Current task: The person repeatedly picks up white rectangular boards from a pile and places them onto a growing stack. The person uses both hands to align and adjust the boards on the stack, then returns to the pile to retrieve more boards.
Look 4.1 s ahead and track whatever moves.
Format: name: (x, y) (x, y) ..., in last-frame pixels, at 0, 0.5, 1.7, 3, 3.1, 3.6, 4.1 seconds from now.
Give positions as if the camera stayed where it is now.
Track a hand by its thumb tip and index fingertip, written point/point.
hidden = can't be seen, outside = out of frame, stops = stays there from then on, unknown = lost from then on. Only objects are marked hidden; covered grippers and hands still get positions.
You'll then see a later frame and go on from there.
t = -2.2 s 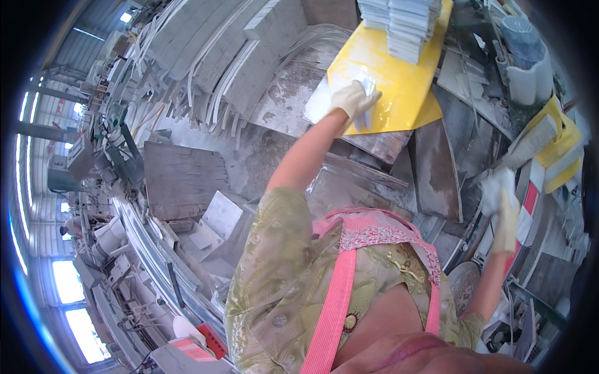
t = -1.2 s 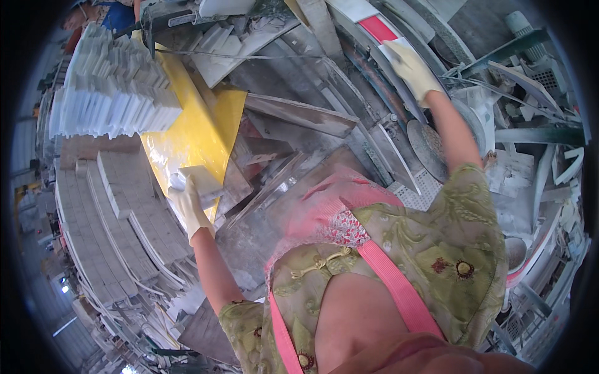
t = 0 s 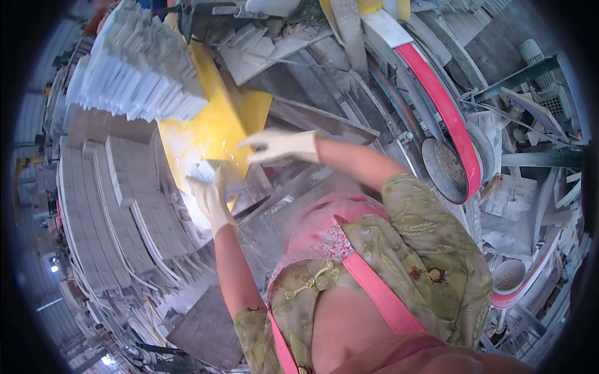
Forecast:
small white marble tile: (391, 33) (391, 36) (458, 147) hidden hidden hidden hidden
small white marble tile: hidden hidden (425, 78) (430, 90) (429, 91) (423, 72) (233, 148)
left hand: (222, 167)/(186, 178) (211, 184)/(179, 189) (213, 167)/(193, 171) (210, 169)/(184, 175) (212, 167)/(191, 169) (224, 161)/(193, 170) (222, 166)/(195, 170)
right hand: (254, 159)/(244, 140) (364, 26)/(379, 15) (457, 167)/(458, 142) (435, 110)/(432, 82) (435, 111)/(432, 83) (416, 65)/(418, 66) (223, 165)/(231, 158)

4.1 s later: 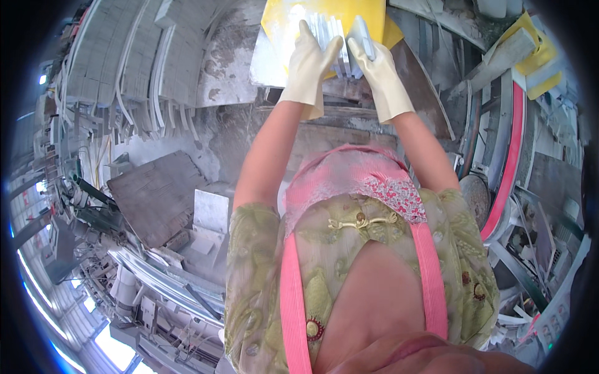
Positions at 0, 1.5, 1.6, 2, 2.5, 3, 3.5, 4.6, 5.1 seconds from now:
bunch of small white marble tiles: (326, 42) (320, 56) (320, 54) (318, 57) (322, 51) (328, 54) (333, 55) (184, 41) (166, 27)
left hand: (340, 42)/(300, 24) (320, 56)/(268, 50) (334, 69)/(272, 77) (354, 64)/(289, 88) (349, 63)/(285, 76) (352, 52)/(291, 73) (357, 67)/(299, 66) (161, 124)/(156, 123) (138, 100)/(140, 95)
right hand: (349, 42)/(351, 44) (350, 19)/(324, 15) (341, 22)/(320, 12) (316, 32)/(305, 10) (317, 14)/outside (332, 56)/(290, 42) (348, 50)/(300, 53) (221, 44)/(194, 12) (186, 32)/(181, 5)

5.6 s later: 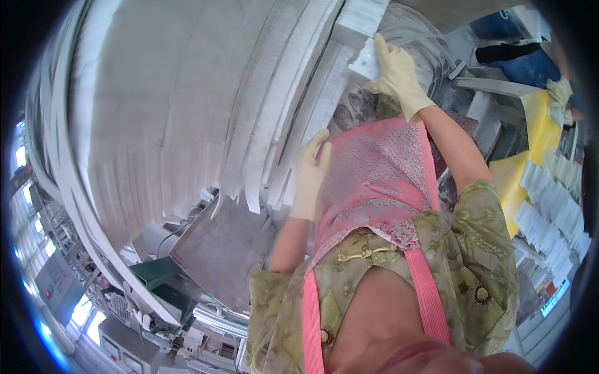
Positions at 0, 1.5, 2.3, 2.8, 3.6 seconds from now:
bunch of small white marble tiles: (368, 62) (337, 49) stops
left hand: (329, 145)/(325, 131) (306, 147)/(307, 142) (304, 127)/(308, 125) (297, 133)/(300, 132) (311, 130)/(313, 130)
right hand: (370, 81)/(379, 40) (333, 53)/(343, 16) (362, 64)/(366, 51) (338, 80)/(364, 51) (337, 54)/(352, 53)

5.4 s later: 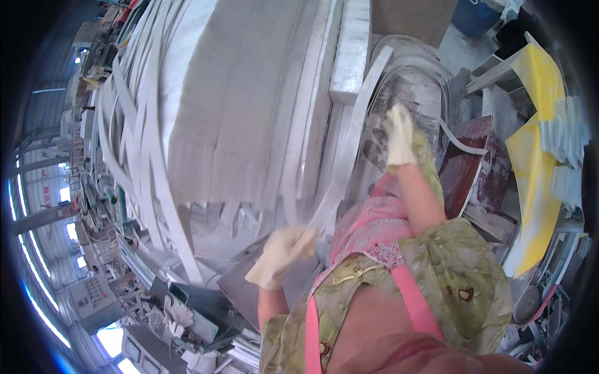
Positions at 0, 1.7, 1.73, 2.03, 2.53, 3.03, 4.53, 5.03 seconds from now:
long thin white strip: (351, 140) (375, 44) (374, 43) (374, 8) outside outside (318, 10) (318, 8)
left hand: (313, 228)/(314, 239) (317, 155)/(312, 134) (311, 115)/(309, 94) outside outside outside (313, 15)/(316, 24) (315, 8)/(317, 18)
right hand: (399, 98)/(396, 98) outside outside outside outside outside outside outside

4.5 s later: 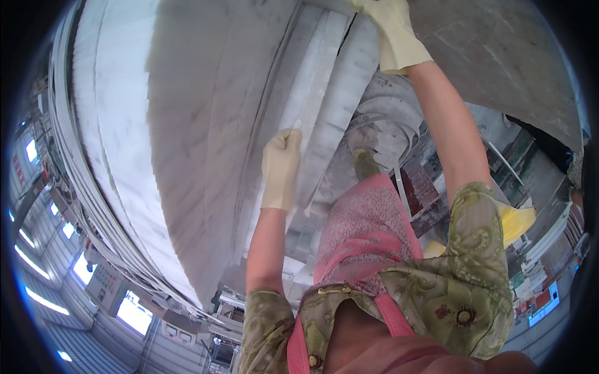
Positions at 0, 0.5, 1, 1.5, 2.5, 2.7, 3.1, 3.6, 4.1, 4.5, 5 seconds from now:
long thin white strip: (306, 108) (308, 84) (303, 82) (302, 84) (311, 80) (313, 80) (312, 78) (308, 82) (308, 86) (302, 105) (302, 105)
left hand: (297, 134)/(299, 138) (304, 96)/(304, 100) (296, 96)/(297, 97) (294, 96)/(297, 98) (302, 94)/(290, 89) (304, 93)/(292, 88) (304, 95)/(291, 90) (300, 93)/(288, 87) (306, 99)/(284, 86) (307, 131)/(276, 111) (307, 138)/(284, 116)
right hand: outside (341, 1)/outside (341, 6)/outside (341, 2)/outside (366, 5)/outside outside outside outside outside outside outside

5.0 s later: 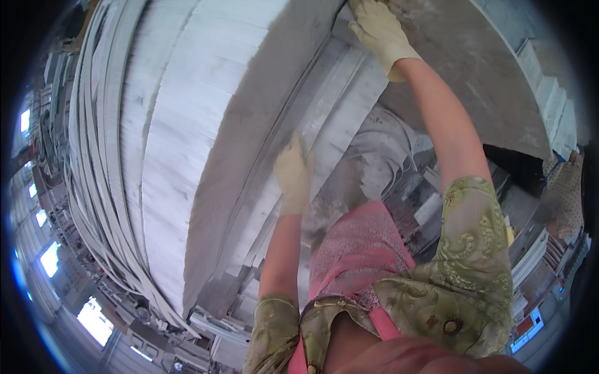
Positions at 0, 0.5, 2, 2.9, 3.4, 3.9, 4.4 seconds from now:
left hand: (312, 154)/(294, 130) (313, 150)/(294, 132) (243, 263)/(223, 260) (267, 209)/(251, 199) (268, 212)/(256, 201) (267, 208)/(255, 196) (257, 238)/(242, 229)
right hand: (350, 21)/outside (350, 15)/outside (282, 172)/(297, 187) (272, 200)/(269, 183) (272, 200)/(256, 186) (272, 201)/(260, 186) (390, 258)/(393, 250)

